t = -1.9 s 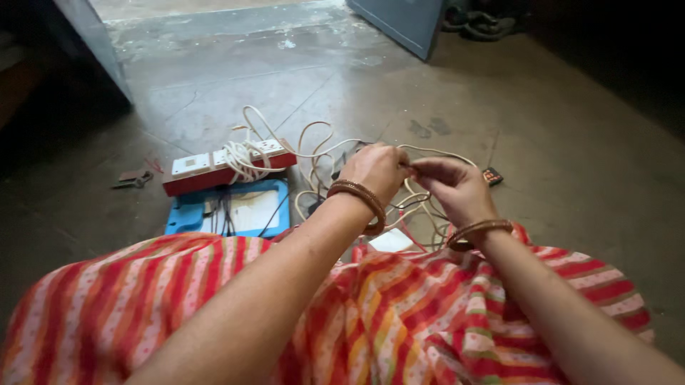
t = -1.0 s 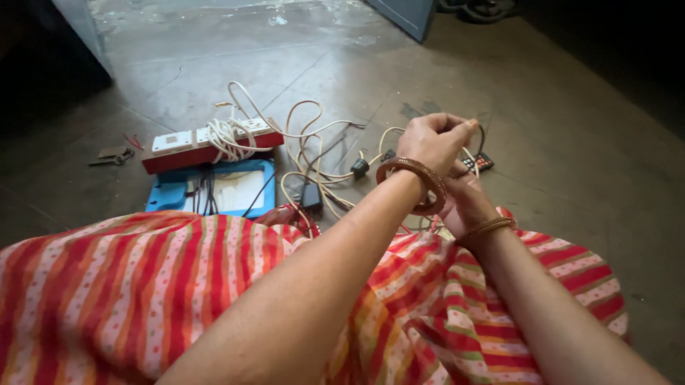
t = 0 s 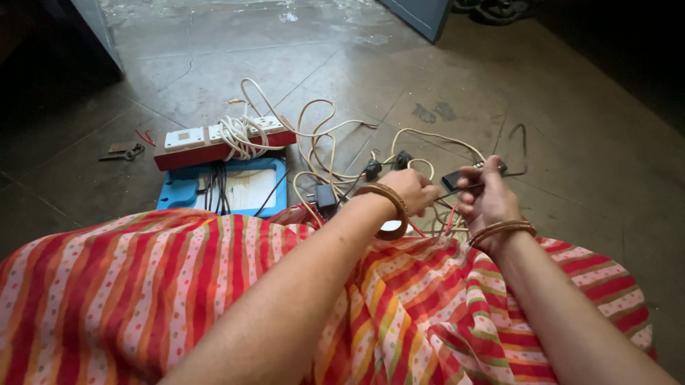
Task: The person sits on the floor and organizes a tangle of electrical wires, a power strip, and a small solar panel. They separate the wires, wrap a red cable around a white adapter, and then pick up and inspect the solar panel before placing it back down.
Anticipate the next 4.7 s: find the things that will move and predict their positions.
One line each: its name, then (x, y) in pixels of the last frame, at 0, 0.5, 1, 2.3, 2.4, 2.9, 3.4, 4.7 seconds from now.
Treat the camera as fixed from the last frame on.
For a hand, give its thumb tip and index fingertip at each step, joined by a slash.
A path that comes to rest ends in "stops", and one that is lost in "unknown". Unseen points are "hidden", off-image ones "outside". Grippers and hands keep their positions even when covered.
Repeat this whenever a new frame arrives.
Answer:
left hand: (437, 192)/(428, 204) (427, 152)/(420, 154) (483, 145)/(476, 139) (440, 175)/(433, 170) (436, 178)/(431, 175) (443, 196)/(437, 193) (435, 181)/(428, 179) (472, 154)/(457, 148)
right hand: (498, 157)/(464, 173) (476, 159)/(459, 156) (435, 180)/(434, 192) (461, 171)/(463, 166) (462, 171)/(463, 167) (467, 169)/(465, 165) (448, 178)/(438, 176) (428, 194)/(423, 185)

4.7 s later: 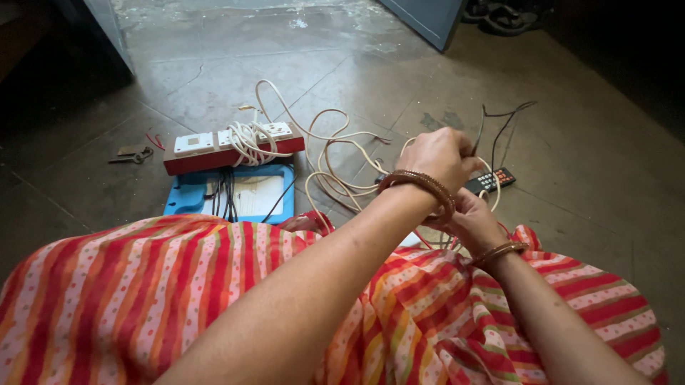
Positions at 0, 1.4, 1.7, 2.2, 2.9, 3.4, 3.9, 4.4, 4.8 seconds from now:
black power adapter with thin black cord: hidden (506, 205) (519, 216) (493, 237) stops
white charger with red cable: (410, 241) (410, 241) (424, 235) (426, 217) (298, 150) (285, 152) (289, 156) (285, 155) (294, 158)
left hand: (481, 166)/(465, 160) (406, 239)/(409, 215) (408, 250)/(401, 230) (423, 222)/(402, 192) (302, 145)/(327, 157) (328, 143)/(335, 151) (350, 151)/(357, 161) (330, 142)/(348, 148) (339, 140)/(341, 135)
right hand: (434, 204)/(430, 194) (548, 205)/(535, 197) (549, 220)/(546, 218) (540, 198)/(582, 178) (361, 208)/(361, 196) (378, 177)/(371, 179) (364, 142)/(363, 135) (368, 141)/(366, 140) (372, 158)/(371, 141)

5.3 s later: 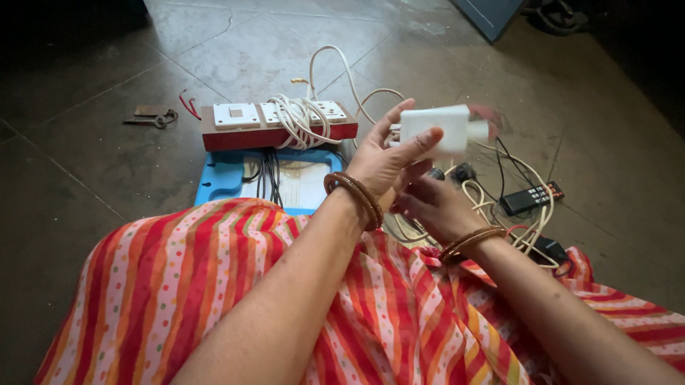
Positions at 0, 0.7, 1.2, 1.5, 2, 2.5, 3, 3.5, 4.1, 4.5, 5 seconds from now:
white charger with red cable: (436, 130) (409, 165) (439, 156) (438, 121) (391, 113) (357, 105) (413, 155) (431, 175) (376, 104) (353, 98) (381, 117)
left hand: (430, 133)/(411, 102) (417, 147)/(388, 134) (419, 117)/(431, 135) (400, 103)/(418, 108) (386, 95)/(389, 97) (360, 100)/(336, 98) (413, 126)/(410, 128) (437, 132)/(437, 159) (344, 72)/(379, 86) (312, 78)/(348, 86) (384, 113)/(363, 96)
right hand: (398, 196)/(394, 195) (434, 162)/(431, 155) (457, 146)/(443, 145) (404, 194)/(406, 174) (391, 221)/(391, 196) (431, 205)/(425, 193) (426, 155)/(427, 142) (450, 137)/(446, 140) (438, 194)/(432, 184) (448, 200)/(441, 192) (403, 183)/(399, 170)

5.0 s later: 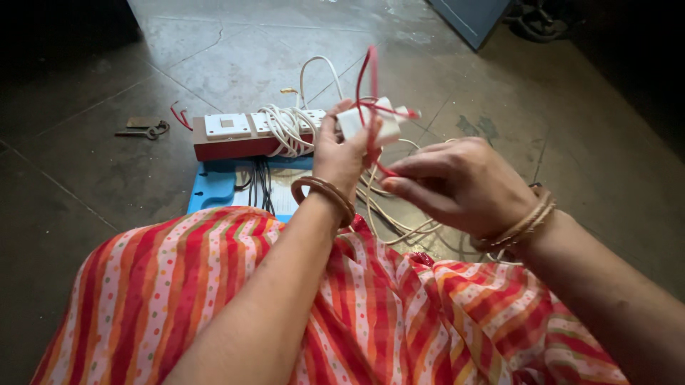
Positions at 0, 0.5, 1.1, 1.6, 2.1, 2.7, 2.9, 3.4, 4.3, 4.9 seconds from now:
white charger with red cable: (369, 123) (384, 144) (375, 138) (375, 134) (376, 140) (373, 135) (392, 148) (413, 185) (384, 153) (393, 154)
left hand: (373, 119)/(353, 103) (392, 133)/(383, 119) (368, 119)/(357, 116) (371, 114)/(358, 112) (379, 114)/(356, 125) (361, 105)/(352, 117) (375, 104)/(381, 122) (417, 132)/(432, 140) (392, 144)/(356, 131) (393, 113)/(408, 137)
right hand: (392, 187)/(388, 174) (402, 130)/(398, 118) (395, 185)/(400, 144) (417, 142)/(451, 102) (443, 123)/(513, 52) (442, 125)/(426, 130) (436, 133)/(433, 120) (406, 177)/(403, 137) (438, 135)/(428, 130) (431, 137)/(423, 136)

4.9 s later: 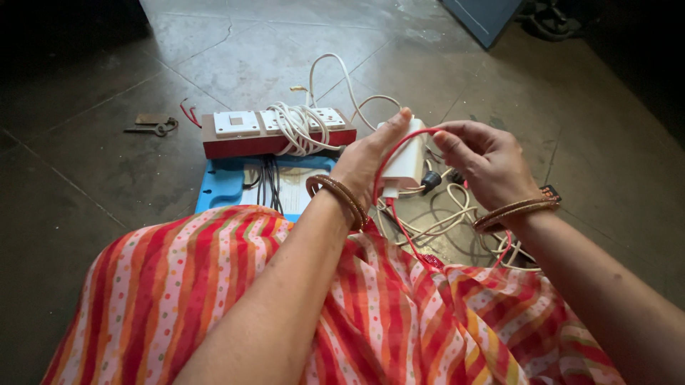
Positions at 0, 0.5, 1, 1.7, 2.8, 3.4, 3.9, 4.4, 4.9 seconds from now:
white charger with red cable: (401, 153) (423, 125) (380, 117) (409, 159) (398, 111) (370, 117) (409, 158) (406, 144) (401, 131)
left hand: (403, 112)/(417, 136) (395, 95)/(417, 110) (399, 123)/(365, 105) (429, 164)/(414, 148) (378, 97)/(396, 98) (383, 134)/(342, 86) (410, 130)/(382, 116) (387, 107)/(405, 122) (373, 90)/(399, 108)
right hand: (441, 136)/(432, 135) (427, 153)/(417, 161) (400, 193)/(400, 182) (443, 144)/(441, 141) (396, 201)/(391, 175) (402, 185)/(395, 174) (440, 132)/(440, 124) (438, 143)/(427, 145) (387, 196)/(393, 168)

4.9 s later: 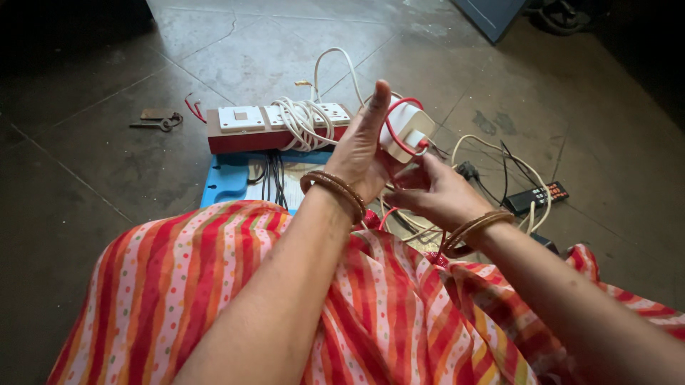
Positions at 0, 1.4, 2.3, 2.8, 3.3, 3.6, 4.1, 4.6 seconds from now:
white charger with red cable: (405, 128) (403, 160) (390, 151) (390, 154) (412, 161) (428, 159) (463, 158) (406, 87)
left hand: (376, 87)/(402, 106) (433, 139)/(433, 137) (399, 156)/(374, 133) (407, 162)/(376, 134) (425, 160)/(413, 144) (430, 135)/(429, 130) (442, 137)/(454, 111) (397, 89)/(381, 63)
right hand: (389, 193)/(396, 166) (453, 165)/(426, 113) (381, 180)/(382, 152) (403, 156)/(397, 153) (440, 127)/(443, 127) (461, 110)/(455, 120) (471, 102)/(445, 112) (405, 185)/(397, 183)

